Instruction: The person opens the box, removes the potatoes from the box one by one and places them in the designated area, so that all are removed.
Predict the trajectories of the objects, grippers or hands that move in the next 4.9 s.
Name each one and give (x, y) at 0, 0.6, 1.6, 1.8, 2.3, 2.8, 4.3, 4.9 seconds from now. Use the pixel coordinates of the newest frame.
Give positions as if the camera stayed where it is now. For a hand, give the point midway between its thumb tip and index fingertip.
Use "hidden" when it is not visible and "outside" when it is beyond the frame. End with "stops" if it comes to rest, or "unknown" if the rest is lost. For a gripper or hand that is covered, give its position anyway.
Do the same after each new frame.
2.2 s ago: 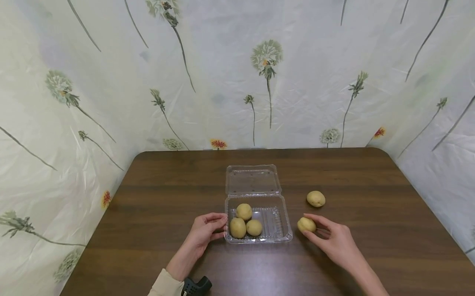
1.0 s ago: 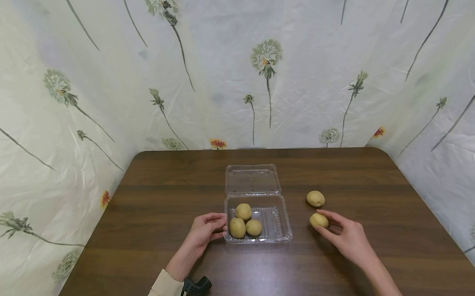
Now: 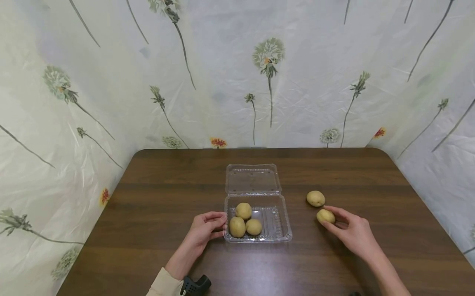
small pale yellow potato: (326, 217) (328, 213) (333, 207) (333, 204) (334, 201) (336, 200) (340, 199) (340, 199)
right hand: (329, 212) (331, 208) (336, 201) (338, 199) (339, 195) (342, 193) (353, 202) (347, 207)

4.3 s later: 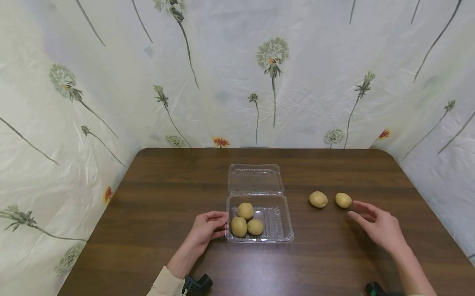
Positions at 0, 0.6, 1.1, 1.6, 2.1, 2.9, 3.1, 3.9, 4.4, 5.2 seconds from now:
right hand: (356, 204) (350, 209) (337, 212) (328, 214) (315, 216) (299, 218) (296, 219) (280, 222) (270, 219) (263, 218)

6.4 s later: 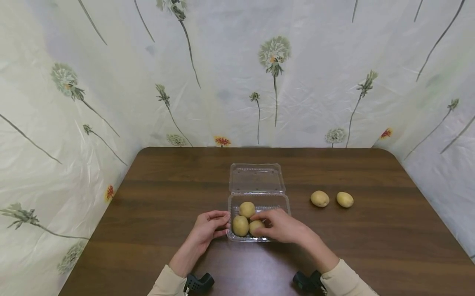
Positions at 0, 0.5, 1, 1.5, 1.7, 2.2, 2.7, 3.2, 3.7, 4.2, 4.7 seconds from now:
oval yellow potato: (257, 228) (257, 228) (259, 226) (261, 226) (263, 226) (268, 225) (277, 223) (284, 223) (289, 223) (296, 222) (303, 222)
right hand: (260, 222) (261, 225) (263, 223) (266, 222) (269, 222) (275, 221) (283, 219) (290, 219) (296, 219) (304, 217) (309, 217)

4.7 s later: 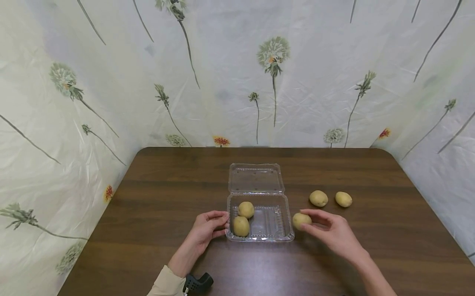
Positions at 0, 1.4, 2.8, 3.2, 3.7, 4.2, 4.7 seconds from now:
oval yellow potato: (302, 221) (315, 221) (320, 216) stops
right hand: (308, 216) (318, 216) (327, 209) (333, 211) (335, 221) (331, 225) (321, 227)

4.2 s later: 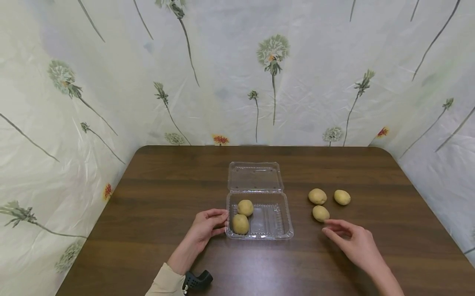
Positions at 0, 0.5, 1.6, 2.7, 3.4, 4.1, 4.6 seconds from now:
right hand: (330, 223) (320, 224) (296, 221) (271, 217) (260, 215) (251, 216) (249, 216)

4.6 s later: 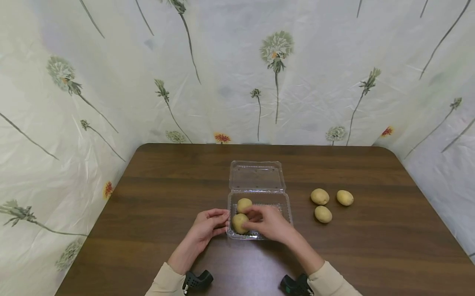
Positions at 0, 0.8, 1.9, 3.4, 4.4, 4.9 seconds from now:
large yellow potato: (240, 224) (239, 224) (252, 222) (259, 225) (265, 227) (271, 229)
right hand: (250, 216) (245, 219) (257, 217) (266, 220) (273, 223) (278, 224)

